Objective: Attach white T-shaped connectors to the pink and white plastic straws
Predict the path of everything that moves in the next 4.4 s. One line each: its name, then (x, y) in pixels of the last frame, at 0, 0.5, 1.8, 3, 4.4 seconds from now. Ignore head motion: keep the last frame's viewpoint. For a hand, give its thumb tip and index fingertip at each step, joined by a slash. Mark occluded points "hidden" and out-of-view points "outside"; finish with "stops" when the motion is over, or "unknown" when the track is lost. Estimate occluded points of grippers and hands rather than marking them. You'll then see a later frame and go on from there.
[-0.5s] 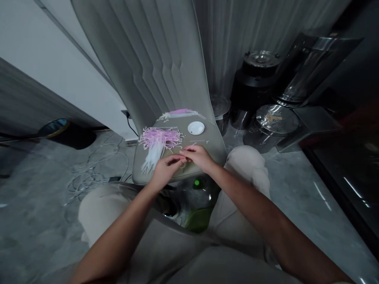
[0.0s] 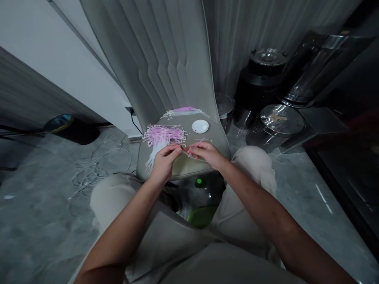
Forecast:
pink plastic straw: (194, 145) (192, 141) (186, 145) stops
bent white plastic straw: (191, 155) (193, 156) (189, 163) (190, 161) (185, 166)
white T-shaped connector: (183, 148) (181, 145) (176, 148) (178, 151) (180, 157)
left hand: (183, 149)/(181, 148) (174, 149)/(178, 158) (163, 148)/(169, 163) (178, 152)/(182, 154) (184, 157)/(187, 162)
right hand: (189, 148)/(187, 150) (183, 144)/(186, 150) (179, 147)/(183, 152) (177, 151)/(180, 156) (178, 152)/(185, 157)

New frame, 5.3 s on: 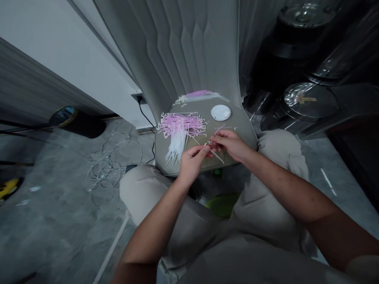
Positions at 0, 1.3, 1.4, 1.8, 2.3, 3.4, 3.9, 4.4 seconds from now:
pink plastic straw: (218, 131) (224, 123) (222, 128) (230, 118) (257, 102) (251, 111) (259, 113) (260, 117)
bent white plastic straw: (217, 155) hidden hidden hidden hidden (253, 150) (242, 151) (246, 156)
white T-shaped connector: (207, 144) hidden hidden hidden hidden (221, 129) (232, 138) (232, 137)
left hand: (209, 146)/(212, 150) (210, 145)/(210, 158) (213, 146)/(213, 157) (221, 143)/(218, 152) (236, 137)/(231, 147) (229, 134)/(221, 150) (240, 143)/(229, 161) (241, 143)/(231, 161)
right hand: (210, 138)/(212, 142) (215, 132)/(215, 135) (213, 134)/(214, 137) (215, 136)/(216, 140) (236, 124)/(235, 128) (237, 123)/(236, 127) (235, 128)/(236, 130) (237, 128)/(238, 131)

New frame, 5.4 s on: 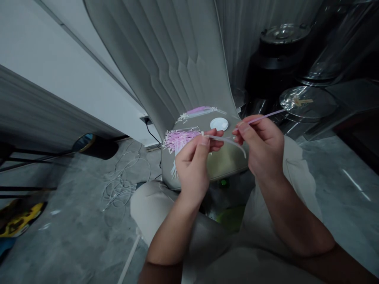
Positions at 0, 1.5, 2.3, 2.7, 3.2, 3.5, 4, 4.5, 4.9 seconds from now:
pink plastic straw: (261, 119) (238, 135) (234, 144) (243, 149) (244, 148) (244, 147) (244, 149) (244, 151) (244, 153)
white T-shaped connector: (203, 135) (213, 142) (212, 145) (213, 148) (214, 150) (213, 151) stops
left hand: (206, 137)/(215, 132) (208, 137)/(211, 155) (202, 141)/(212, 157) (203, 145)/(215, 155) (203, 148)/(218, 158) (201, 148)/(217, 158) stops
right hand: (239, 124)/(239, 126) (220, 138)/(221, 139) (218, 145)/(218, 147) (220, 148)/(220, 151) (220, 148)/(220, 150) (221, 149)/(221, 151) (221, 150)/(220, 151) stops

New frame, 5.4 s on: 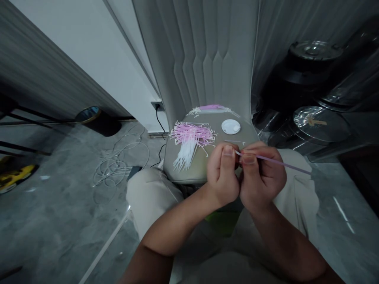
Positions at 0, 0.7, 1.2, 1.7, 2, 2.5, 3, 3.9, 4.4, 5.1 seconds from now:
pink plastic straw: (275, 162) (275, 164) (276, 162) (278, 163) (279, 162) (279, 150) (253, 144) (266, 146) (278, 131) (284, 133)
bent white plastic straw: hidden hidden hidden hidden hidden hidden hidden (261, 190) (260, 183) (255, 167)
white T-shaped connector: (237, 152) (237, 152) (238, 150) (241, 152) (242, 150) (244, 145) hidden hidden (250, 152) (251, 152)
left hand: (227, 147)/(240, 160) (227, 146)/(239, 159) (227, 146)/(239, 158) (229, 149)/(242, 157) (231, 147)/(243, 153) (234, 142)/(248, 148) (231, 132)/(248, 127) (236, 142)/(226, 160) (257, 159)/(247, 166) (255, 161)/(247, 167)
right hand: (245, 155)/(246, 157) (243, 155)/(244, 157) (245, 155)/(245, 156) (248, 155)/(248, 156) (249, 153)/(248, 155) (258, 148)/(257, 150) (230, 154)/(229, 154) (242, 161)/(242, 164) (259, 140)/(258, 144) (258, 143)/(257, 147)

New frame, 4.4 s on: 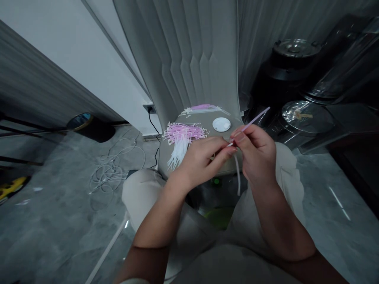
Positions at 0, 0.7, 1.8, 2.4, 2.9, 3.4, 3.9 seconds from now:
bent white plastic straw: (238, 171) (233, 157) (232, 159) (234, 164) stops
right hand: (235, 132)/(235, 137) (234, 135)/(234, 139) (233, 136)/(233, 141) (231, 137)/(231, 141) (232, 136)/(232, 141) (231, 137)/(232, 146) (232, 139)/(233, 149)

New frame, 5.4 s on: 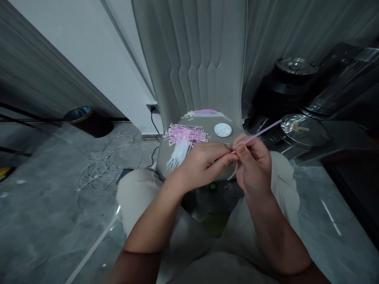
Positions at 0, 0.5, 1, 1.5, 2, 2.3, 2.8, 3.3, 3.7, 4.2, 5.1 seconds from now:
pink plastic straw: (258, 134) (254, 132) (255, 133) (251, 127) (257, 133) (257, 134) (259, 135) (261, 132) (260, 132) (235, 143) (201, 145)
bent white plastic straw: (236, 168) (233, 168) (232, 174) (236, 174) (237, 165) (240, 165) (238, 166) (238, 167) (237, 171) (222, 147) hidden
white T-shaped connector: (233, 152) hidden hidden hidden hidden (234, 145) (235, 147) (236, 148) (223, 146) (211, 144) hidden
left hand: (237, 157)/(229, 169) (235, 156)/(223, 172) (235, 159)/(223, 177) (238, 154)/(231, 173) (239, 149)/(233, 163) (234, 150)/(233, 164) (233, 152)/(227, 169) (235, 152)/(229, 169) (235, 151)/(230, 167) (211, 149)/(214, 154) (183, 137)/(184, 139)
right hand: (238, 145)/(237, 152) (233, 146)/(232, 154) (234, 147)/(233, 156) (235, 145)/(235, 152) (239, 139)/(235, 144) (241, 139)/(237, 143) (241, 140)/(238, 145) (242, 140)/(238, 148) (238, 142)/(238, 150) (230, 145)/(229, 148) (234, 145)/(239, 152)

